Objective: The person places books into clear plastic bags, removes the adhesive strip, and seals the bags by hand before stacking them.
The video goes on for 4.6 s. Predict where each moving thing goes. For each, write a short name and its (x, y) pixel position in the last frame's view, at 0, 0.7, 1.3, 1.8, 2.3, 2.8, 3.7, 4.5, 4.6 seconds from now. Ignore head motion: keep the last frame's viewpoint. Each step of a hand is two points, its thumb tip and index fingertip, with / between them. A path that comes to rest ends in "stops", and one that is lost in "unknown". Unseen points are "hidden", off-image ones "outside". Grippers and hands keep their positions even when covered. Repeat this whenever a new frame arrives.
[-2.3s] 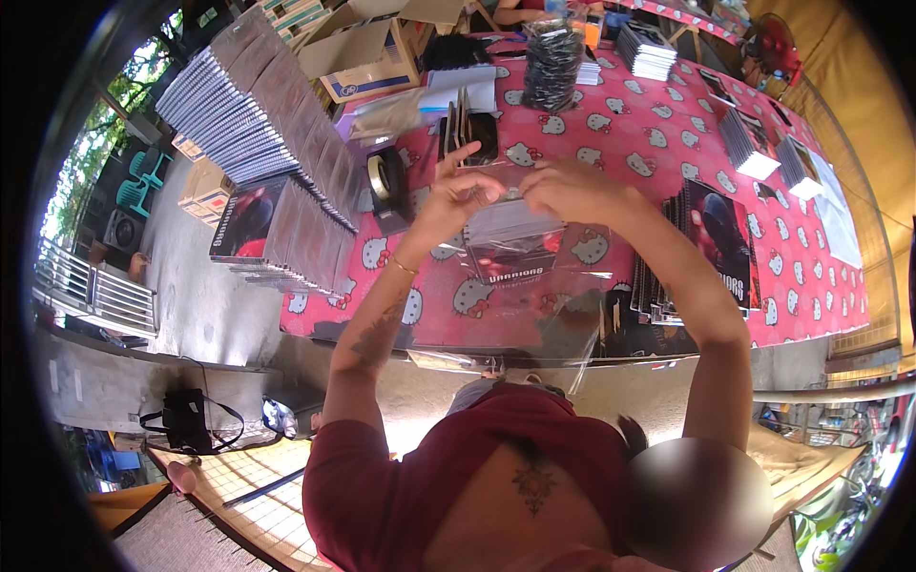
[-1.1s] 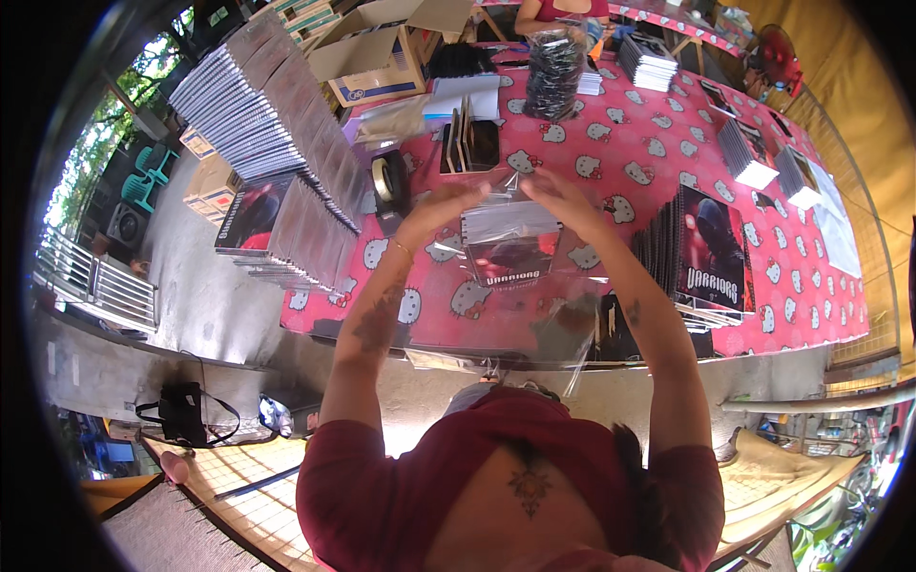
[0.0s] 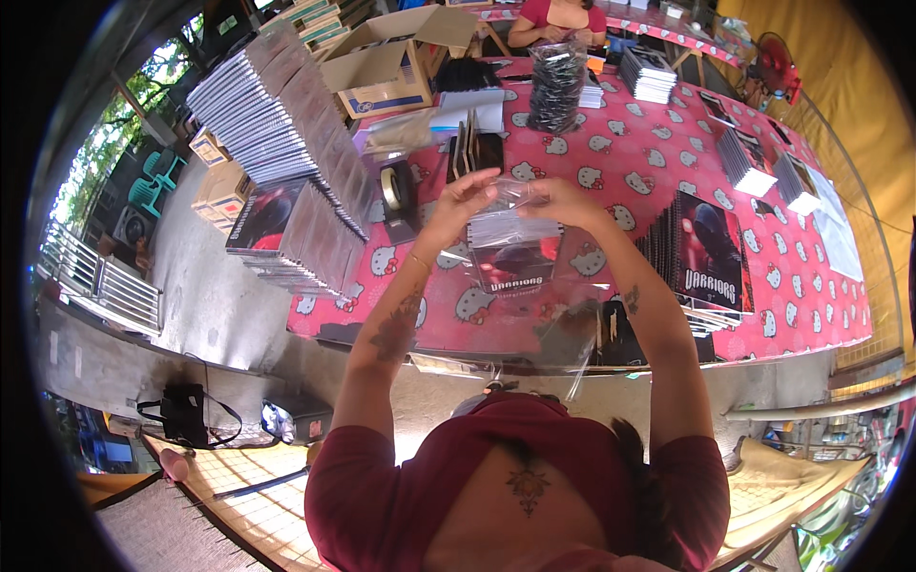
left hand: (492, 190)/(498, 175) (492, 231)/(493, 210) (502, 234)/(496, 207) (424, 190)/(418, 190) (392, 221)/(391, 217) (491, 210)/(486, 201) (524, 252)/(519, 211) (432, 195)/(438, 193) (391, 214)/(386, 213)
right hand: (516, 203)/(515, 193) (537, 249)/(520, 207) (529, 229)/(528, 204) (527, 221)/(525, 210) (530, 220)/(529, 208) (530, 221)/(529, 207) (479, 326)/(463, 334) (568, 192)/(563, 181) (504, 237)/(509, 210)

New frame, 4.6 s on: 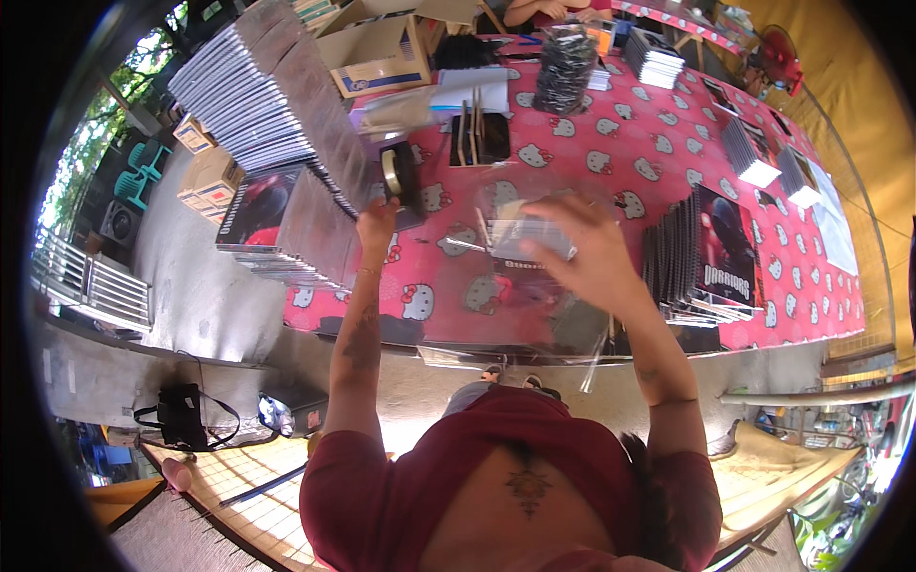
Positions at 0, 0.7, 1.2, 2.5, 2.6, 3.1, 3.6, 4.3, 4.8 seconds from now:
left hand: (396, 197)/(390, 196) (422, 210)/(425, 199) (493, 212)/(502, 206) (547, 229)/(560, 222) (551, 227)/(566, 200) (513, 173)/(516, 160) (515, 257)/(527, 222) (529, 234)/(526, 220) (394, 206)/(382, 202)
right hand: (538, 231)/(543, 203) (495, 247)/(501, 208) (607, 242)/(623, 217) (548, 297)/(539, 255) (547, 291)/(539, 257) (544, 200)/(541, 187) (552, 277)/(545, 218) (554, 237)/(554, 212) (551, 225)/(552, 208)

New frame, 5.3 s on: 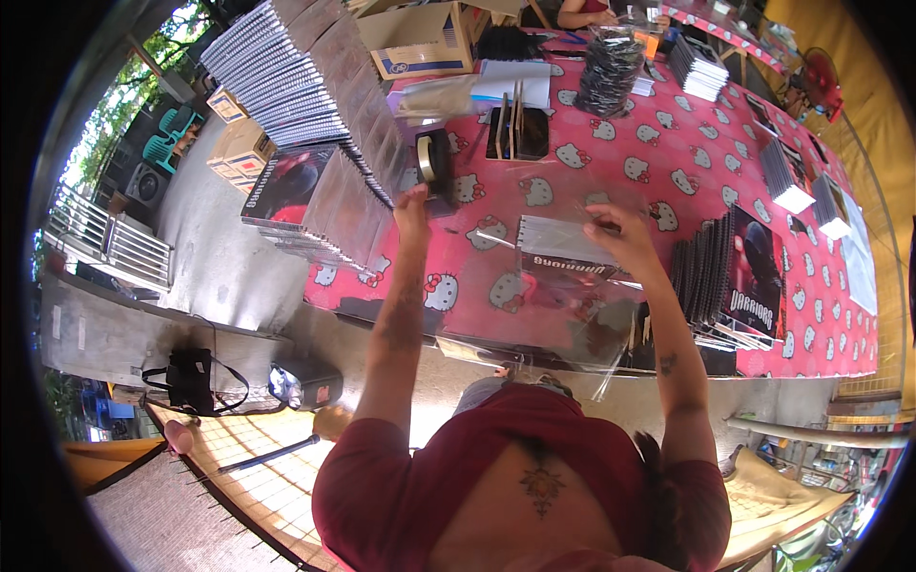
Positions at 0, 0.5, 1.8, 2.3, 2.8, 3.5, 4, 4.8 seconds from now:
plastic-wrapped bundle of Warriors notebooks: (567, 250) (563, 249) (265, 152) (279, 165) stops
bundle of Warriors spiral notebooks: (753, 273) (753, 273) (753, 273) (747, 270) (748, 267) (751, 270) (749, 271) (646, 319)
left hand: (425, 191)/(426, 189) (552, 211)/(551, 197) (239, 183)/(234, 196) (268, 184)/(249, 203) (722, 279)/(711, 291) (724, 274)/(716, 279) (730, 268)/(725, 268) (588, 329)/(609, 294)
right hand: (586, 229)/(589, 211) (583, 229)/(588, 205) (788, 253)/(812, 234) (772, 268)/(771, 264) (774, 252)/(764, 259) (766, 259)/(758, 264) (771, 252)/(765, 250) (727, 255)/(676, 228)

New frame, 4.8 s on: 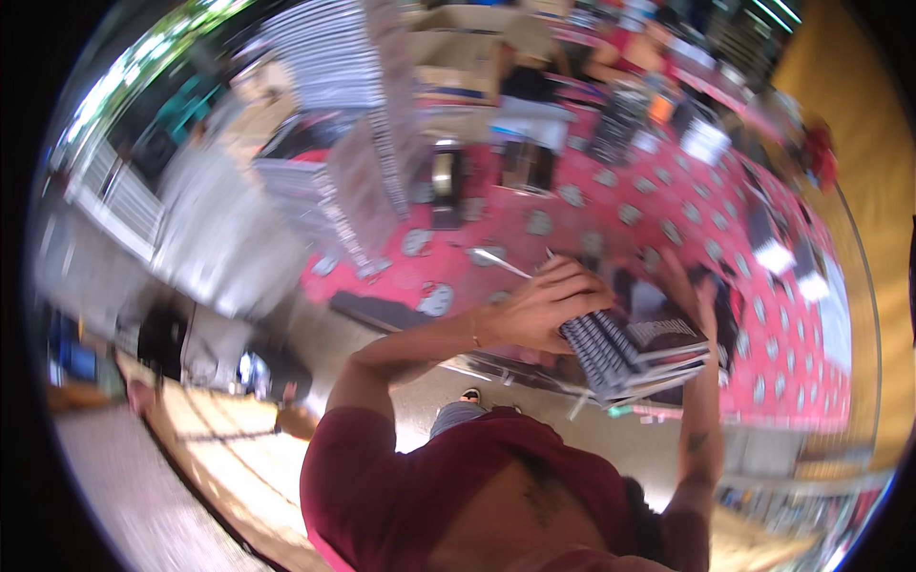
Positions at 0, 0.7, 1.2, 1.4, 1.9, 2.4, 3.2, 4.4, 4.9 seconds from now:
bundle of Warriors spiral notebooks: (634, 332) (563, 292) (551, 295) (560, 298) (551, 282) (556, 282) stops
clear plastic wrapping sheet: (544, 298) (544, 298) (544, 298) (544, 298) (544, 298) (544, 298) (538, 302) (560, 282) (565, 265)
left hand: (581, 335)/(606, 301) (531, 313)/(527, 261) (567, 328)/(571, 257) (551, 325)/(565, 256) (540, 264)/(531, 259) (546, 270)/(514, 269) (483, 345)/(485, 338) (496, 239)/(497, 238) (579, 233)/(583, 227)
right hand: (709, 285)/(666, 263) (570, 314)/(614, 290) (558, 318)/(578, 287) (546, 321)/(576, 293) (587, 313)/(580, 306) (593, 296)/(592, 301) (562, 367)/(565, 361) (523, 320)/(539, 294) (527, 317)/(540, 295)

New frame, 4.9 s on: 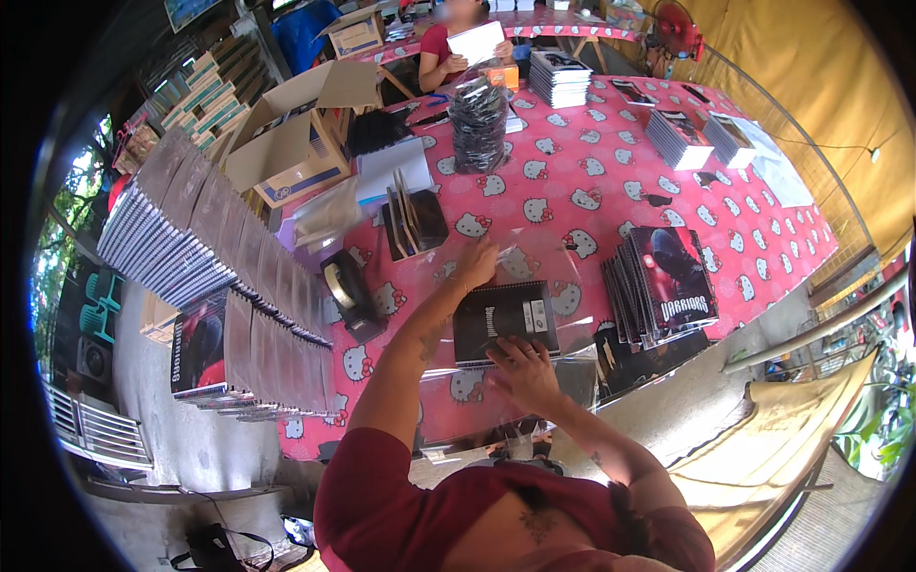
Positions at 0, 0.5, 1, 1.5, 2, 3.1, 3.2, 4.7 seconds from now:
left hand: (493, 260)/(494, 252) (494, 261)/(492, 247) (501, 278)/(498, 267) (513, 332)/(515, 320) (511, 338)/(513, 316) (352, 324)/(340, 319) (348, 322)/(343, 320) (519, 364)/(519, 344)
right hand: (494, 380)/(492, 353) (496, 379)/(491, 352) (492, 378)/(487, 350) (499, 373)/(493, 344) (570, 289)/(573, 274) (531, 367)/(529, 331) (530, 367)/(527, 332) (518, 270)/(515, 271)

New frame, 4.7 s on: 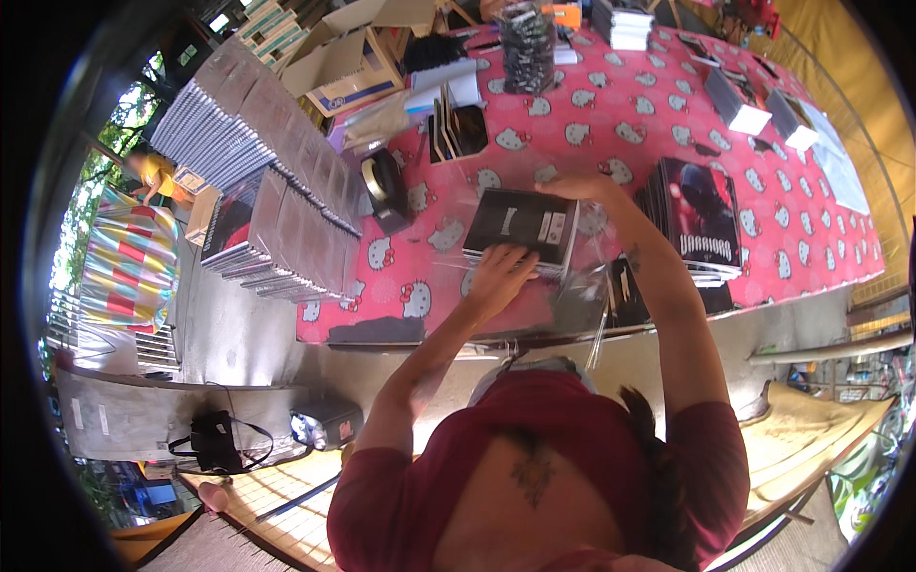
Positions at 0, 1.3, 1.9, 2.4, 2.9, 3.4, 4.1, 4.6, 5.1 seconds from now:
bundle of Warriors spiral notebooks: (521, 232) (499, 229) (485, 225) (483, 229) (504, 225) (502, 232) (503, 224) (502, 230) (505, 234)
clear plastic wrapping sheet: (521, 233) (495, 204) (479, 203) (483, 207) (506, 205) (502, 213) (501, 205) (500, 217) (504, 224)
left hand: (528, 275)/(530, 254) (439, 118)/(435, 117) (383, 225)/(386, 223) (426, 199)/(432, 182) (468, 186)/(472, 178) (496, 164)/(475, 136) (476, 170)/(473, 160) (480, 213)/(478, 191) (487, 200)/(486, 174)
right hand: (543, 186)/(542, 188) (502, 143)/(502, 119) (428, 163)/(426, 161) (441, 221)/(447, 196) (548, 222)/(554, 170) (521, 218)/(511, 190) (488, 151)/(485, 144) (525, 220)/(502, 174) (521, 222)/(513, 194)

